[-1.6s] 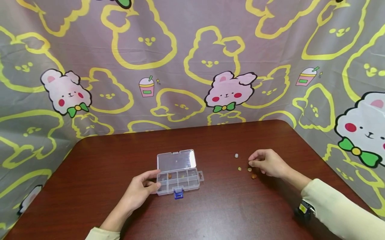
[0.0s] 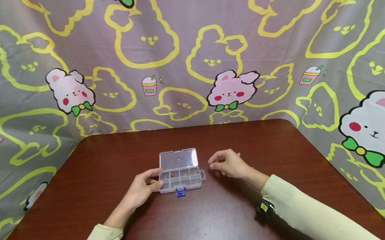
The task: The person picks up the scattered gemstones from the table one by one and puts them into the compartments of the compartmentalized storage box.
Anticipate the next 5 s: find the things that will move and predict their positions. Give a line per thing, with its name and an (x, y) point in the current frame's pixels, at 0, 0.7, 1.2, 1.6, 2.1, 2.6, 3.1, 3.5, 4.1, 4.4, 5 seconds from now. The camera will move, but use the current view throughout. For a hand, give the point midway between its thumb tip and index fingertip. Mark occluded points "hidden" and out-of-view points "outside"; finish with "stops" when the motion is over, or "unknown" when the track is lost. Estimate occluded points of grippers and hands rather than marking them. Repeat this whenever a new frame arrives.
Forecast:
small dark gemstone: (209, 165) (196, 167) (194, 168) hidden hidden hidden hidden hidden hidden hidden hidden
right hand: (210, 166) (196, 170) (194, 170) (195, 170) (210, 167) (230, 170) (247, 169) (254, 173) (255, 177) (255, 178) (250, 176)

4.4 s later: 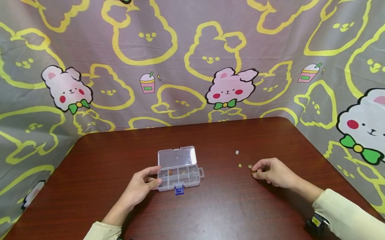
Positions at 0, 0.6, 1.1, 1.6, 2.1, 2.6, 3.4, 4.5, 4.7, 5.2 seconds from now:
amber gemstone: (253, 173) (248, 171) (232, 170) (215, 168) (203, 168) (191, 169) (177, 174) (164, 179) (163, 185) (163, 185)
right hand: (254, 175) (249, 173) (233, 172) (215, 171) (204, 171) (192, 171) (177, 176) (165, 180) (166, 180) (183, 171)

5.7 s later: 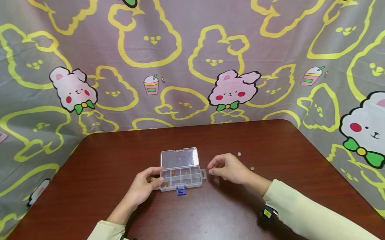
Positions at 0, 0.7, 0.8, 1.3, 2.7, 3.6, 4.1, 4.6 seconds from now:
pale beige gemstone: (252, 168) (252, 168) (252, 168) (252, 168) (252, 168) (243, 167) (231, 168) (216, 169)
right hand: (209, 172) (237, 171) (241, 171) (253, 168) (253, 169) (244, 170) (232, 170) (216, 171)

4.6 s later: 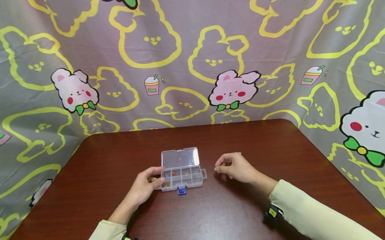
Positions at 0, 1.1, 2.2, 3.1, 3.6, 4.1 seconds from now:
pale beige gemstone: (216, 169) (191, 171) (176, 176) hidden hidden hidden
right hand: (216, 170) (190, 173) (176, 177) (189, 175) (208, 174) (227, 173)

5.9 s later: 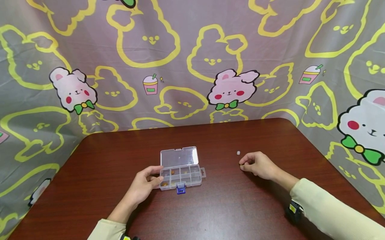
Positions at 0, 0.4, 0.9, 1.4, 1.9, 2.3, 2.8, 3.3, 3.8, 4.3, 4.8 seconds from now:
yellow-green gemstone: (241, 165) (242, 166) (243, 166) (240, 166) (232, 167) (221, 167) (210, 168) (201, 169) (194, 170) (189, 173) (186, 181)
right hand: (241, 168) (242, 168) (243, 168) (241, 167) (232, 168) (221, 170) (210, 170) (202, 172) (194, 173) (188, 175) (187, 175)

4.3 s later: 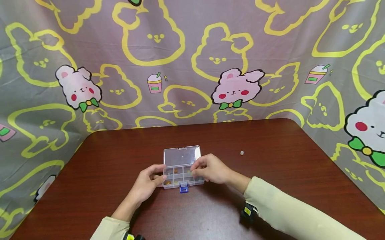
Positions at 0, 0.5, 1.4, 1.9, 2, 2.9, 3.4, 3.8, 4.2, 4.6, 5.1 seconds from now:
yellow-green gemstone: (192, 172) (190, 180) stops
white gemstone: (242, 153) (242, 153) (242, 153) (242, 153) (242, 153) (243, 154) (242, 154) (244, 155) (240, 158) (233, 159) (221, 163)
right hand: (191, 174) (190, 174) (233, 156) (246, 154) (246, 154) (242, 155) (242, 154) (243, 156) (240, 158) (232, 161) (220, 165)

